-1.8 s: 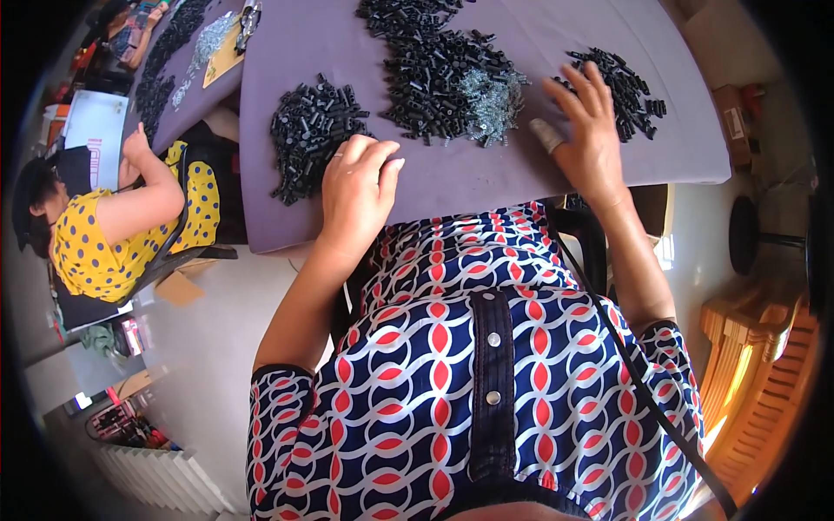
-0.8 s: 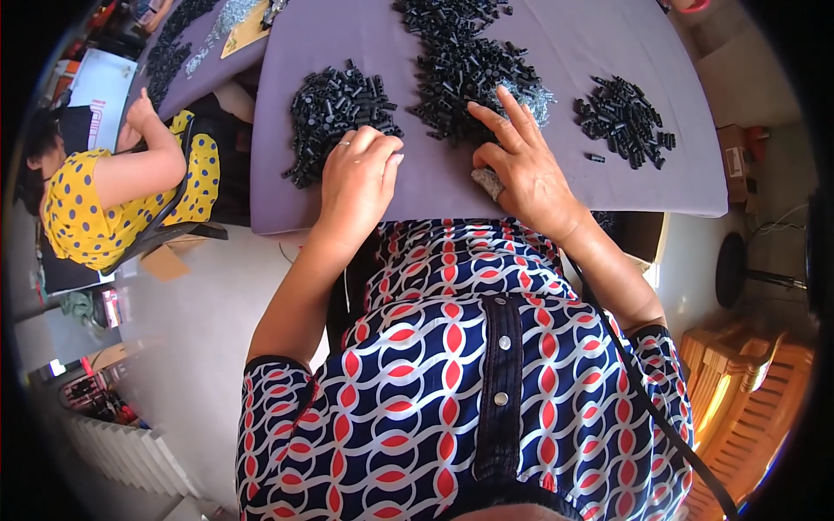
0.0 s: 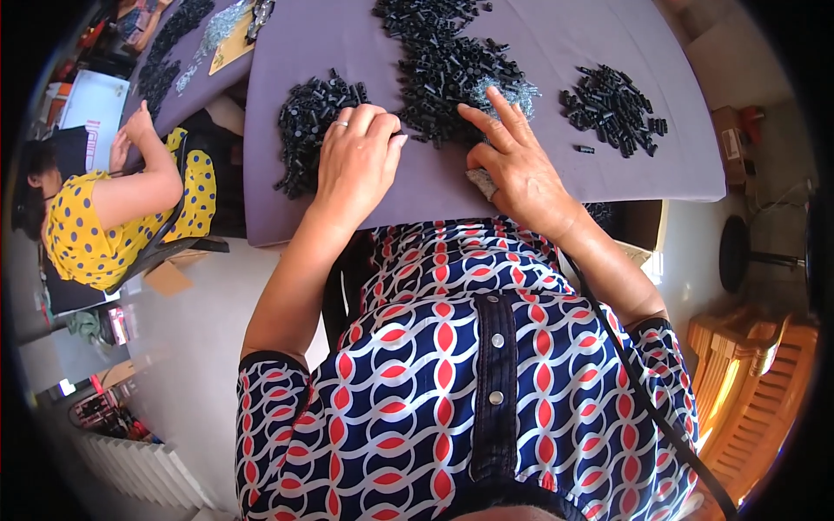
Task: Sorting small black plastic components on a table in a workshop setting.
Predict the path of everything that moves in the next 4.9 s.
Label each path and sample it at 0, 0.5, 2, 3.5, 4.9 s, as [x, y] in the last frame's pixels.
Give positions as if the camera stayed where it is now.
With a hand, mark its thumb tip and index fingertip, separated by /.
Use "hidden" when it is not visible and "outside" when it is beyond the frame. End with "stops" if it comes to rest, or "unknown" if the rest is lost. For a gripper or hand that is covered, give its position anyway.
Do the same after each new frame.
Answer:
small black plastic cap: [400, 132] [461, 162] [468, 170] [460, 209] [447, 187]
left hand: [397, 137]/[393, 127] [458, 172]/[461, 160] [462, 176]/[469, 155] [459, 222]/[460, 219] [447, 198]/[445, 191]
right hand: [494, 174]/[481, 163] [482, 166]/[478, 153] [476, 168]/[473, 151] [473, 216]/[467, 207] [515, 161]/[500, 143]

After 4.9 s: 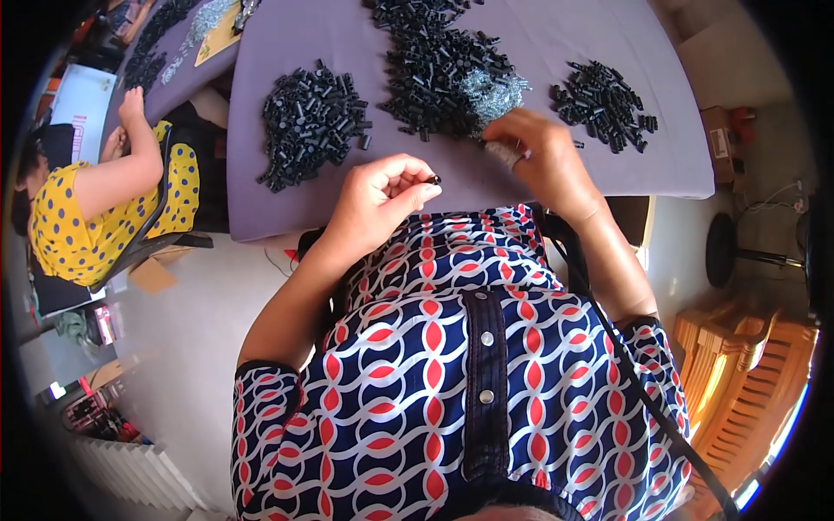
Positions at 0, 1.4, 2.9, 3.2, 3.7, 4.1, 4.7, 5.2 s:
small black plastic cap: [434, 180] [428, 166] [461, 165] [467, 151] [472, 150] [477, 165] [529, 143] hidden
left hand: [434, 191]/[432, 184] [428, 176]/[424, 170] [462, 169]/[459, 158] [465, 161]/[462, 156] [458, 157]/[466, 151] [466, 166]/[490, 175] [445, 153]/[455, 142] [372, 135]/[377, 120]
right hand: [503, 154]/[488, 136] [472, 154]/[467, 138] [480, 168]/[467, 135] [481, 153]/[471, 114] [469, 173]/[458, 125] [457, 192]/[454, 139] [519, 153]/[525, 113] [566, 111]/[560, 91]

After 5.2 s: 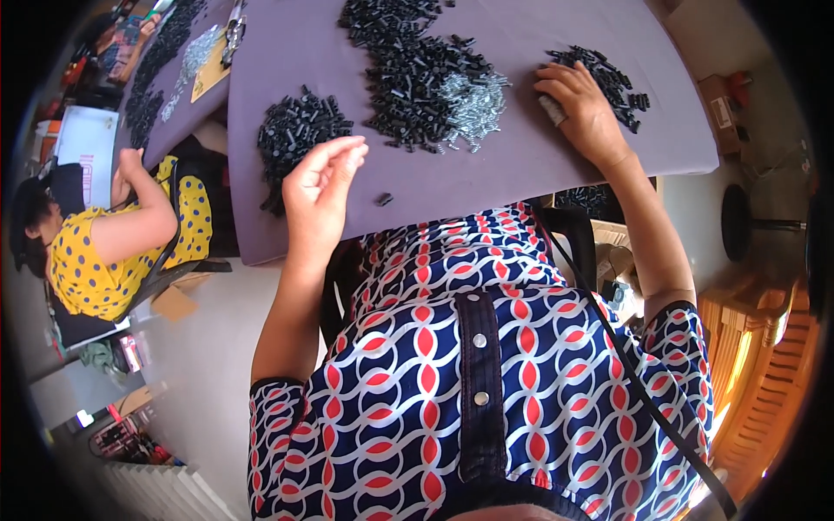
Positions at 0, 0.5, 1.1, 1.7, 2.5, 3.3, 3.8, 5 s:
small black plastic cap: [383, 199] [382, 196] [384, 186] [402, 184] [433, 169] [439, 190] hidden [427, 177]
left hand: [357, 154]/[361, 139] [390, 199]/[383, 188] [386, 190]/[385, 173] [404, 190]/[400, 179] [433, 182]/[435, 163] [435, 197]/[435, 190] [430, 223]/[435, 218] [422, 188]/[426, 183]
right hand: [551, 102]/[541, 83] [502, 159]/[492, 139] [477, 156]/[462, 142] [476, 153]/[466, 141] [450, 177]/[453, 168] [446, 197]/[449, 188] [446, 217]/[442, 208] [439, 188]/[431, 171]

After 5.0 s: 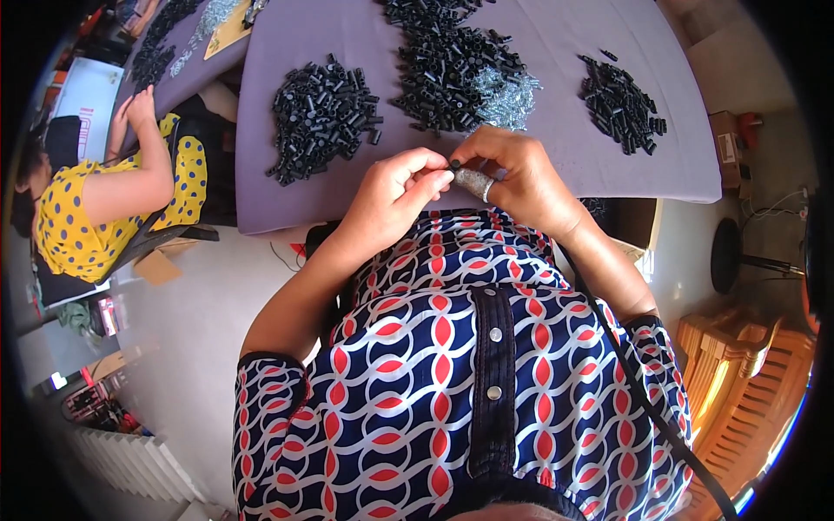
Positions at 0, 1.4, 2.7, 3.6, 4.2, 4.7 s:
small black plastic cap: [452, 165] [462, 174] [465, 161] [469, 172] [502, 168] [537, 165]
left hand: [444, 176]/[447, 172] [449, 177]/[457, 180] [452, 171]/[462, 171] [450, 172]/[472, 171] [423, 145]/[413, 133] [379, 143]/[374, 130]
right hand: [462, 179]/[456, 160] [483, 164]/[471, 161] [470, 189]/[455, 128] [461, 193]/[452, 149] [528, 133]/[535, 98] [517, 181]/[521, 148]

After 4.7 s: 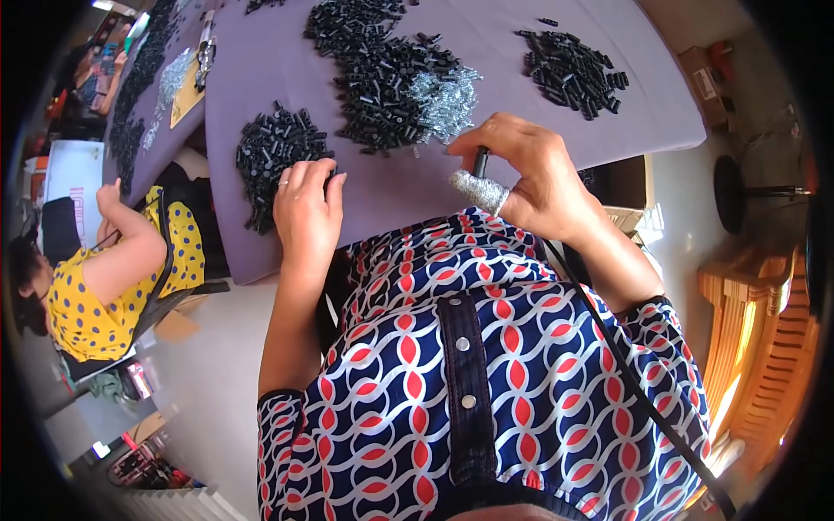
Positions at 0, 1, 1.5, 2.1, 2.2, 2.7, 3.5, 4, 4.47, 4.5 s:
small black plastic cap: [481, 162] [486, 117] hidden hidden hidden hidden hidden hidden hidden hidden
small black plastic cap: hidden [355, 169] [352, 174] [360, 167] [352, 172] [365, 171] [384, 176] [392, 175] [406, 190] [406, 190]
left hand: [338, 176]/[330, 165] [351, 176]/[352, 160] [351, 177]/[351, 162] [351, 176]/[354, 161] [351, 177]/[353, 161] [363, 177]/[362, 163] [380, 185]/[385, 166] [373, 175]/[383, 168] [394, 191]/[400, 182] [393, 191]/[400, 182]
right hand: [463, 183]/[461, 148] [472, 133]/[483, 120] [482, 413]/[462, 383] [493, 239]/[483, 229] [526, 202]/[516, 192] [493, 137]/[480, 121] [422, 154]/[422, 149] [408, 181]/[405, 172] [414, 194]/[406, 182] [414, 198]/[406, 184]

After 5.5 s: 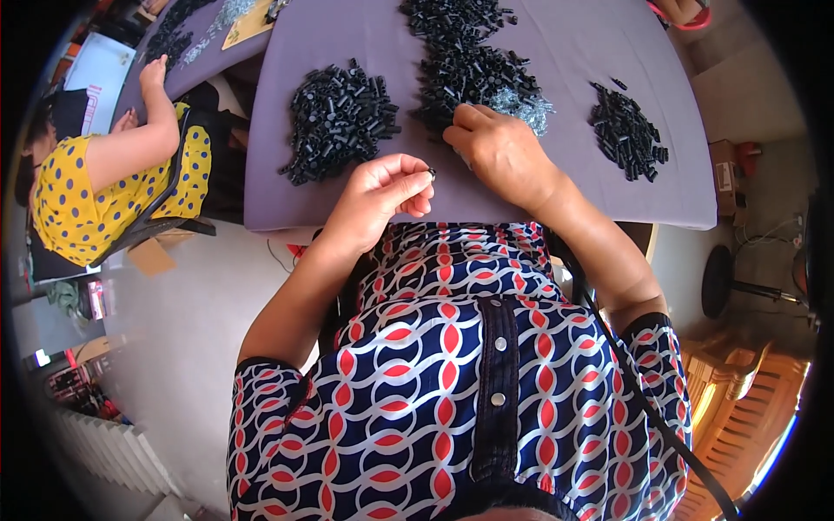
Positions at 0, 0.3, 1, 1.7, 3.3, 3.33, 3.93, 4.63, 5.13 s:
small black plastic cap: [431, 172] [430, 167] [420, 166] [459, 172] [477, 166] [477, 166] [478, 179] [563, 135] hidden
left hand: [422, 174]/[428, 176] [422, 171]/[427, 173] [412, 168]/[418, 168] [450, 178]/[453, 171] [469, 175]/[473, 171] [469, 175]/[473, 172] [466, 182]/[483, 184] [429, 148]/[422, 133] [429, 161]/[431, 145]
right hand: [463, 149]/[463, 146] [467, 147]/[460, 141] [441, 147]/[436, 137] [478, 178]/[474, 167] [483, 194]/[465, 144] [483, 192]/[466, 145] [477, 201]/[463, 160] [552, 144]/[563, 112] [508, 179]/[485, 145]

